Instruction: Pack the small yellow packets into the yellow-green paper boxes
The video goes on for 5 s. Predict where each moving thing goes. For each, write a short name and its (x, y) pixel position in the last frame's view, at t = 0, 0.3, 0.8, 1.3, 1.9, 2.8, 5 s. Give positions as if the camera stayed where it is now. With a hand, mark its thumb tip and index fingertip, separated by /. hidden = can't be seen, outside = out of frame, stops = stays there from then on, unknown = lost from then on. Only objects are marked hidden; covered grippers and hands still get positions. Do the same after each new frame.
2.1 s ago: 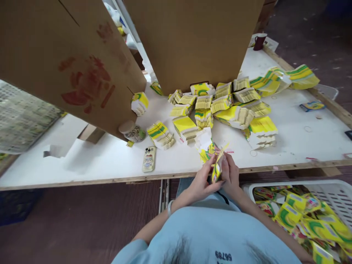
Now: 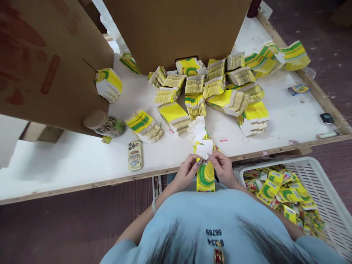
yellow-green paper box: (206, 173) (205, 176) (205, 174) (270, 185) hidden hidden hidden
yellow-green paper box: (202, 139) (202, 139) (202, 139) (206, 143) (211, 135) (210, 150) (211, 185)
left hand: (200, 163)/(201, 154) (197, 161)/(206, 154) (199, 162)/(203, 150) (201, 126)/(195, 121) (200, 128)/(200, 137) (217, 173)/(202, 131) (202, 173)/(206, 157)
right hand: (209, 158)/(208, 159) (207, 175)/(205, 164) (209, 171)/(200, 160) (276, 161)/(279, 156) (207, 137)/(208, 124) (213, 146)/(213, 135) (214, 178)/(212, 167)

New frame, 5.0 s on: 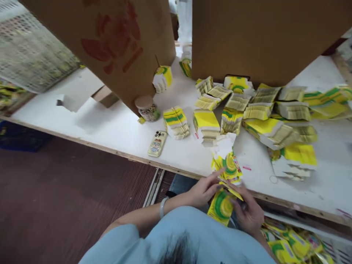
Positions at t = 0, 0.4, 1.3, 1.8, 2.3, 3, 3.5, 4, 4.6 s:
yellow-green paper box: (223, 205) (219, 201) (283, 244) hidden hidden hidden hidden hidden hidden
yellow-green paper box: (229, 163) (229, 163) (230, 155) (250, 154) (240, 169) (230, 201) (230, 203) (230, 203) (298, 244)
left hand: (221, 188)/(227, 173) (221, 184)/(226, 177) (233, 133)/(228, 133) (247, 152)/(242, 135) (244, 178)/(246, 167) (230, 192)/(233, 185) (234, 191)/(238, 188) (234, 190)/(236, 184) (231, 137)/(226, 135)
right hand: (228, 199)/(230, 186) (224, 196)/(224, 181) (295, 212)/(308, 202) (248, 157)/(248, 146) (260, 169)/(251, 165) (241, 187)/(237, 191) (240, 207)/(238, 187) (238, 204)/(236, 182) (311, 227)/(324, 218)

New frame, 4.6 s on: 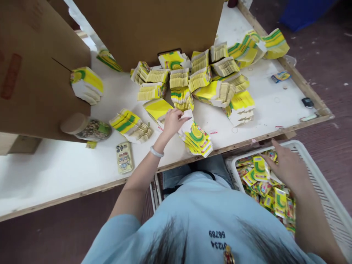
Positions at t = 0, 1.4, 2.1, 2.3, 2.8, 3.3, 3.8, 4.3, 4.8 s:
yellow-green paper box: (195, 133) (199, 150) (200, 173) (200, 172) (200, 172) (254, 160) hidden hidden hidden
yellow-green paper box: hidden hidden (196, 135) (196, 135) (196, 135) (196, 133) (197, 120) (210, 141) (199, 154)
left hand: (188, 117)/(183, 118) (196, 154)/(198, 155) (189, 161)/(199, 154) (195, 163)/(201, 158) (195, 165)/(193, 148) (191, 125)/(183, 115) (184, 112)/(181, 125) (207, 163)/(197, 134) (196, 157)/(196, 144)
right hand: (263, 153)/(268, 141) (202, 144)/(207, 135) (205, 166)/(200, 158) (202, 176)/(197, 158) (204, 169)/(197, 157) (250, 151)/(247, 144) (201, 134)/(209, 115) (211, 145)/(205, 130) (205, 147)/(209, 139)

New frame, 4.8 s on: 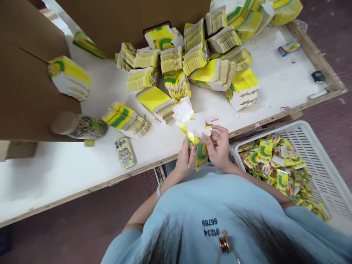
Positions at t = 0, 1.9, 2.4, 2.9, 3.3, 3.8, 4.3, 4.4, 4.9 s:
yellow-green paper box: (199, 145) (239, 150) hidden hidden hidden hidden hidden hidden hidden
yellow-green paper box: hidden (195, 121) (194, 110) (197, 128) (195, 135) (196, 151) (199, 165) stops
left hand: (196, 148)/(195, 134) (190, 117)/(182, 106) (178, 93)/(175, 105) (206, 152)/(195, 115) (199, 139)/(198, 126) (191, 146)/(182, 132) (189, 153)/(192, 139) (188, 152)/(198, 147) (193, 152)/(195, 139)
right hand: (204, 138)/(209, 128) (241, 142)/(235, 137) (218, 122)/(226, 99) (202, 128)/(198, 114) (205, 127)/(197, 123) (202, 144)/(203, 132) (203, 156)/(197, 145) (203, 168)/(197, 154) (204, 159)/(196, 149)

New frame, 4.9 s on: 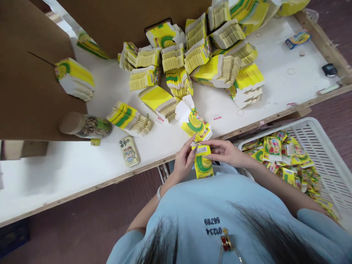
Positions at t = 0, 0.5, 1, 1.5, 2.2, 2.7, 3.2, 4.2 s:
yellow-green paper box: (203, 161) (286, 152) hidden hidden hidden hidden hidden hidden
yellow-green paper box: (194, 122) (191, 118) (197, 113) (196, 126) (202, 133) (203, 157) (204, 160) hidden
left hand: (196, 151)/(197, 138) (184, 107)/(179, 107) (180, 107)/(187, 111) (180, 124)/(186, 128) (204, 141)/(205, 127) (200, 153)/(199, 147) (197, 150)/(202, 143) (180, 94)/(180, 101)
right hand: (206, 157)/(199, 147) (284, 134)/(290, 127) (192, 122)/(195, 106) (193, 133)/(198, 118) (210, 126)/(208, 118) (206, 148)/(203, 147) (206, 160)/(201, 145) (268, 127)/(280, 116)

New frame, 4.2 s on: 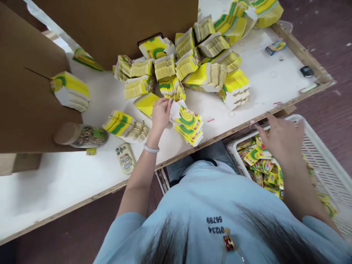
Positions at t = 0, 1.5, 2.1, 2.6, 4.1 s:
yellow-green paper box: (185, 117) (194, 157) (194, 162) (232, 150) hidden
yellow-green paper box: hidden (186, 125) (186, 125) (186, 125) (195, 139)
left hand: (173, 101)/(174, 108) (195, 155)/(195, 151) (192, 153)/(196, 143) (178, 124)/(169, 114) (193, 144)/(193, 133)
right hand: (256, 126)/(265, 115) (200, 147)/(197, 151) (198, 161)/(191, 148) (228, 140)/(222, 139) (200, 133)/(206, 123)

